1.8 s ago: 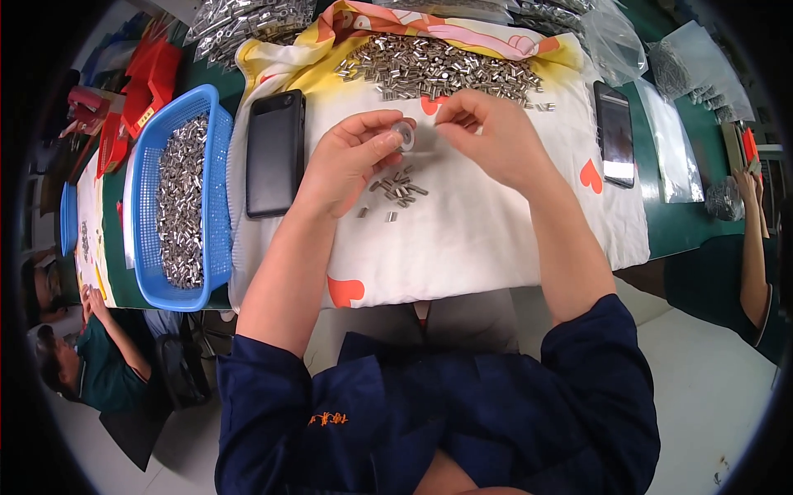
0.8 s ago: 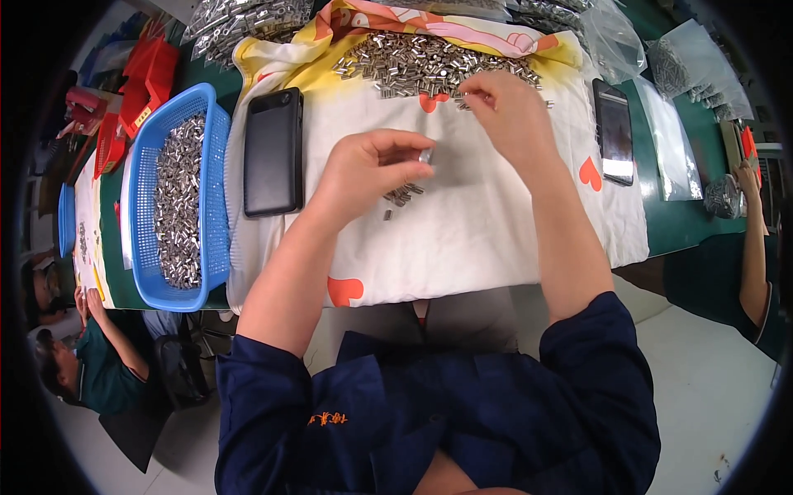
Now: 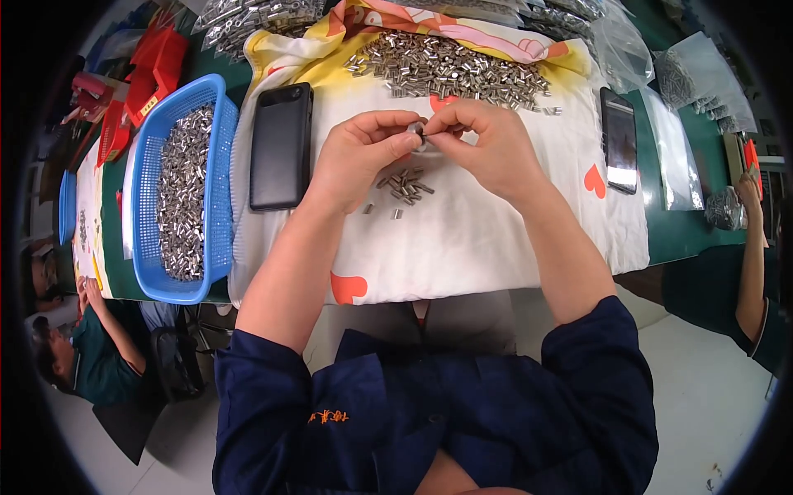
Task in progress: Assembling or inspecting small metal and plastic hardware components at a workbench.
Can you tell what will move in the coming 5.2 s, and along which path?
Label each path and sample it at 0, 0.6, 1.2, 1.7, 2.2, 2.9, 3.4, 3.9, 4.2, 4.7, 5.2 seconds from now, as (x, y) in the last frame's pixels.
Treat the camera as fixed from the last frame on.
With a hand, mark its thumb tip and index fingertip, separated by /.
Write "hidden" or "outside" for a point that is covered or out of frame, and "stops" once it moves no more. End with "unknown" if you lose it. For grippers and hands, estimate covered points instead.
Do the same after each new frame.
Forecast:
small metal sleeve: hidden hidden (469, 104) (423, 132) (423, 137) hidden hidden hidden hidden hidden hidden
small metal sleeve: hidden hidden hidden hidden hidden (466, 112) (422, 132) (424, 137) hidden hidden hidden
small metal sleeve: hidden hidden hidden hidden hidden hidden hidden hidden (470, 107) (437, 123) (424, 138)
left hand: (411, 137)/(414, 117) (409, 136)/(412, 118) (412, 134)/(416, 119) (413, 136)/(415, 118) (415, 140)/(416, 123) (404, 128)/(411, 116) (414, 138)/(415, 119) (415, 141)/(416, 124) (421, 148)/(422, 130) (410, 131)/(412, 114) (415, 138)/(418, 122)
right hand: (440, 136)/(435, 126) (437, 140)/(434, 134) (474, 104)/(474, 102) (438, 137)/(435, 130) (437, 141)/(434, 134) (480, 113)/(479, 110) (438, 139)/(434, 131) (440, 139)/(438, 132) (475, 107)/(476, 102) (453, 126)/(451, 121) (436, 144)/(433, 134)

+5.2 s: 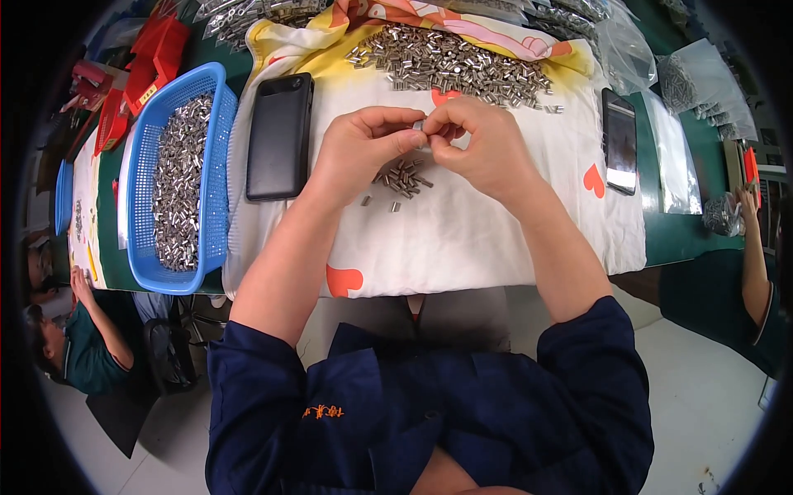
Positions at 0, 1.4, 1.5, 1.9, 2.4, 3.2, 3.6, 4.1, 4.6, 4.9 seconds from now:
small metal sleeve: hidden (441, 106) (429, 124) (423, 127) (429, 135) hidden hidden hidden hidden hidden
small metal sleeve: hidden hidden hidden hidden hidden (451, 98) (425, 128) (422, 129) hidden hidden
right hand: (437, 138)/(435, 128) (461, 108)/(456, 104) (445, 123)/(440, 117) (436, 132)/(434, 126) (441, 133)/(440, 129) (462, 105)/(460, 96) (439, 129)/(434, 122) (433, 133)/(430, 124) (481, 112)/(480, 104) (475, 111)/(478, 107)

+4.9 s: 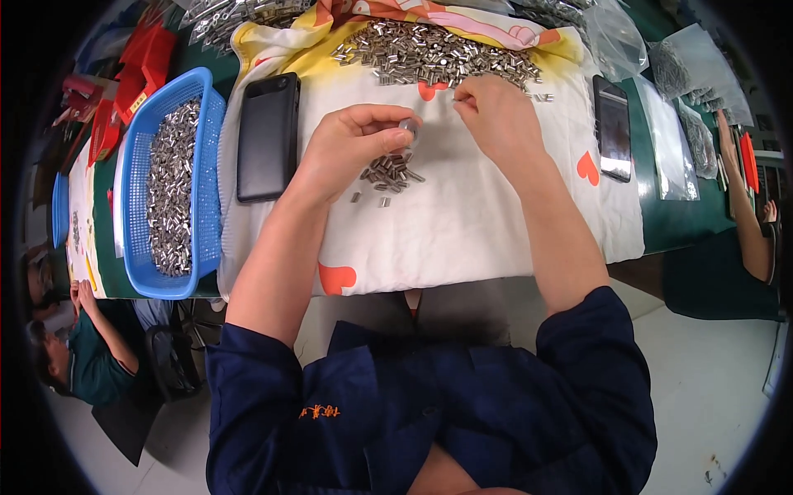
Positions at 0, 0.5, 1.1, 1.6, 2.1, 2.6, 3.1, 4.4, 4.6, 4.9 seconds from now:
small metal sleeve: (455, 101) (414, 123) (414, 128) hidden hidden hidden hidden hidden hidden hidden
small metal sleeve: hidden hidden hidden (450, 93) (413, 126) (411, 129) hidden hidden hidden hidden
small metal sleeve: hidden hidden hidden hidden hidden hidden (448, 98) (410, 128) (426, 146) (448, 174)
right hand: (463, 102)/(465, 98) (431, 127)/(428, 121) (431, 126)/(426, 117) (460, 93)/(460, 91) (428, 128)/(423, 120) (422, 134)/(418, 123) (459, 99)/(453, 95) (425, 127)/(423, 118) (449, 104)/(444, 93) (462, 90)/(459, 82)

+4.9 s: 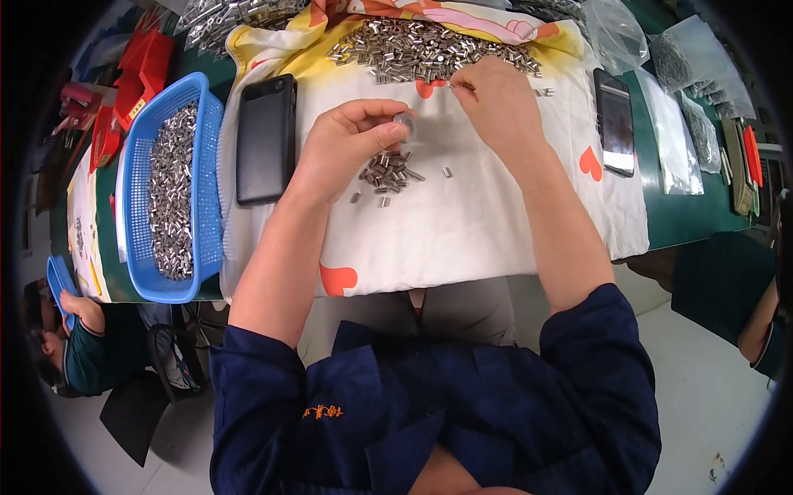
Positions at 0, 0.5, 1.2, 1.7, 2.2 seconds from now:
small metal sleeve: (451, 85) (411, 120) (406, 124) (414, 199) (414, 199)
right hand: (461, 87)/(458, 79) (428, 121)/(422, 115) (425, 121)/(424, 116) (444, 167)/(443, 156) (476, 98)/(482, 96)

